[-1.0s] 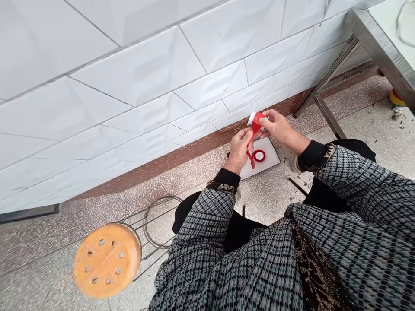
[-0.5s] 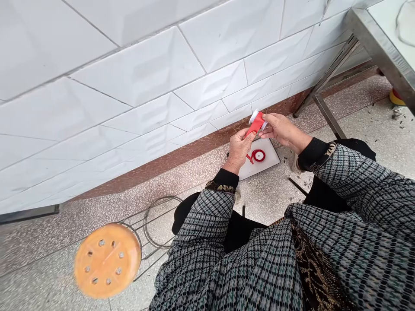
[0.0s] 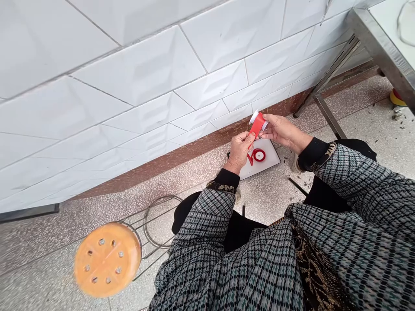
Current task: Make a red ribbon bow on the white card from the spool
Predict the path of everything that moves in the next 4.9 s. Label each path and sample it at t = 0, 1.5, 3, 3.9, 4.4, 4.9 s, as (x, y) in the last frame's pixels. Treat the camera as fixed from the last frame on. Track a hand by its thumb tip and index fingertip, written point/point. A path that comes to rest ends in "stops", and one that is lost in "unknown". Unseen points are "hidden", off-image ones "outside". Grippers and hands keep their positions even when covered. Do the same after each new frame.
length of red ribbon: (253, 135) (252, 141) (253, 138) (249, 144) (252, 134) (253, 131)
left hand: (255, 131)/(255, 141) (256, 130)/(254, 134) (257, 132)/(255, 137) (250, 131)/(248, 137) (258, 125)/(254, 130) (258, 122)/(258, 133)
right hand: (261, 116)/(258, 121) (251, 126)/(257, 127) (258, 119)/(254, 128) (254, 118)/(249, 134) (254, 118)/(258, 117) (260, 112)/(257, 118)

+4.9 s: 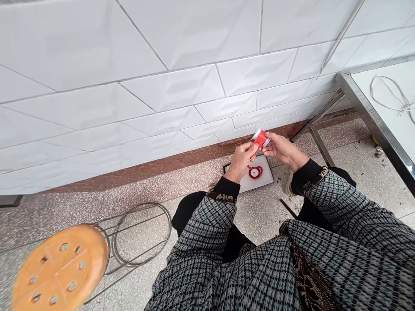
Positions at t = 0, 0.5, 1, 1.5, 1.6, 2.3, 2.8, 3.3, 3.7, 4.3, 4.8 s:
white spool wound with red ribbon: (261, 139) (265, 136) (266, 137) (265, 140) (264, 141) (260, 140) (272, 127) (294, 111) (267, 131) (263, 134) (263, 136)
length of red ribbon: (255, 149) (258, 148) (259, 148) (258, 149) (258, 151) (255, 152) (263, 145) (270, 144) (264, 155) (257, 152) (257, 148)
left hand: (261, 142)/(259, 152) (262, 142)/(261, 147) (261, 143)/(260, 152) (263, 144)/(261, 142) (263, 145)/(260, 136) (261, 142)/(259, 141) (265, 151)/(261, 150) (260, 168)/(253, 171) (260, 154)/(260, 137) (260, 145)/(252, 152) (260, 144)/(258, 150)
right hand: (263, 135)/(260, 139) (266, 131)/(266, 135) (267, 132)/(265, 136) (265, 135)/(263, 137) (264, 136)/(260, 140) (256, 145)/(262, 138) (270, 125)/(274, 127) (297, 106)/(297, 113) (263, 132)/(269, 128) (259, 136)/(266, 132) (264, 131)/(267, 134)

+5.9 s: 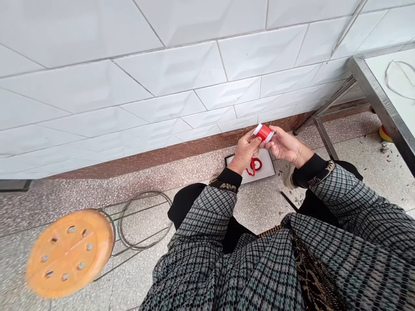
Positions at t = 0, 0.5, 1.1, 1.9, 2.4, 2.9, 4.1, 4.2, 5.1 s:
length of red ribbon: (254, 154) (252, 155) (256, 144) (254, 143) (255, 145) (253, 153) (254, 147) (254, 148) (252, 152)
left hand: (263, 137)/(262, 132) (259, 134)/(257, 136) (262, 132)/(258, 139) (259, 131)/(252, 144) (263, 134)/(256, 142) (258, 131)/(255, 143) (262, 138)/(257, 142) (263, 138)/(258, 141) (264, 143)/(260, 141)
right hand: (264, 127)/(258, 134) (263, 124)/(257, 136) (260, 124)/(266, 127) (264, 126)/(263, 129) (266, 127)/(262, 130) (260, 127)/(261, 135) (266, 125)/(264, 130) (266, 126)/(263, 129) (264, 132)/(256, 139)

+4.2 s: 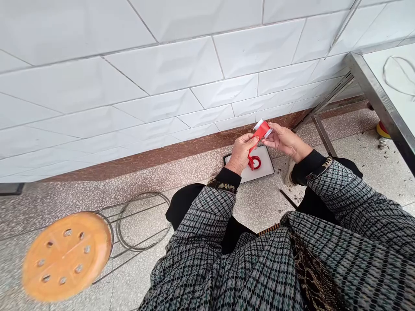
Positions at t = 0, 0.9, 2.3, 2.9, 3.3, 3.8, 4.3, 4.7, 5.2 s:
right hand: (264, 124)/(262, 127) (262, 130)/(254, 137) (264, 120)/(261, 131) (264, 123)/(257, 129) (266, 120)/(259, 131) (261, 129)/(256, 140) (263, 123)/(260, 132) (264, 128)/(265, 127) (265, 127)/(266, 128)

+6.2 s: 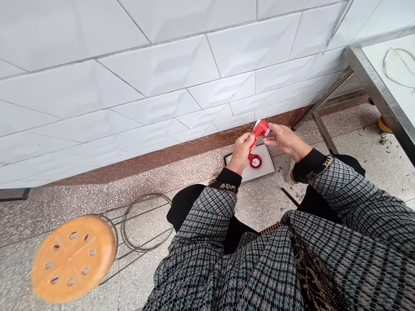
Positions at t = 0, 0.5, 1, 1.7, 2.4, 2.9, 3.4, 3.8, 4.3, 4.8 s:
left hand: (258, 130)/(255, 141) (262, 137)/(261, 144) (260, 137)/(258, 145) (261, 138)/(261, 130) (257, 129)/(257, 136) (261, 133)/(257, 140) (260, 131)/(256, 141) (262, 133)/(257, 143) (261, 135)/(258, 135) (258, 133)/(261, 135)
right hand: (266, 123)/(264, 128) (265, 122)/(264, 128) (267, 126)/(264, 129) (262, 131)/(256, 134) (256, 130)/(261, 126) (266, 121)/(264, 125) (264, 122)/(264, 126) (266, 125)/(263, 127) (265, 126)/(261, 126) (262, 128)/(257, 130)

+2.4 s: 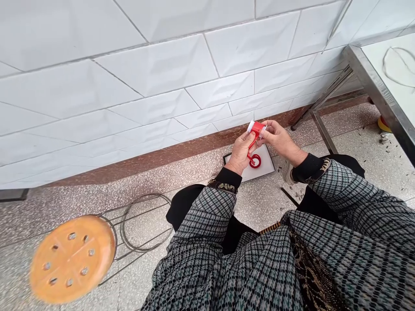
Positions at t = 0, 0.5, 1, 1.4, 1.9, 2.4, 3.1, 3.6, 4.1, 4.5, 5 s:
right hand: (255, 129)/(261, 126) (265, 121)/(263, 125) (264, 121)/(263, 125) (265, 125)/(263, 126) (265, 125)/(260, 126) (261, 128)/(256, 130) (255, 126)/(261, 128) (257, 129)/(258, 128) (264, 126)/(262, 129) (263, 127)/(261, 130) (259, 131)/(260, 135)

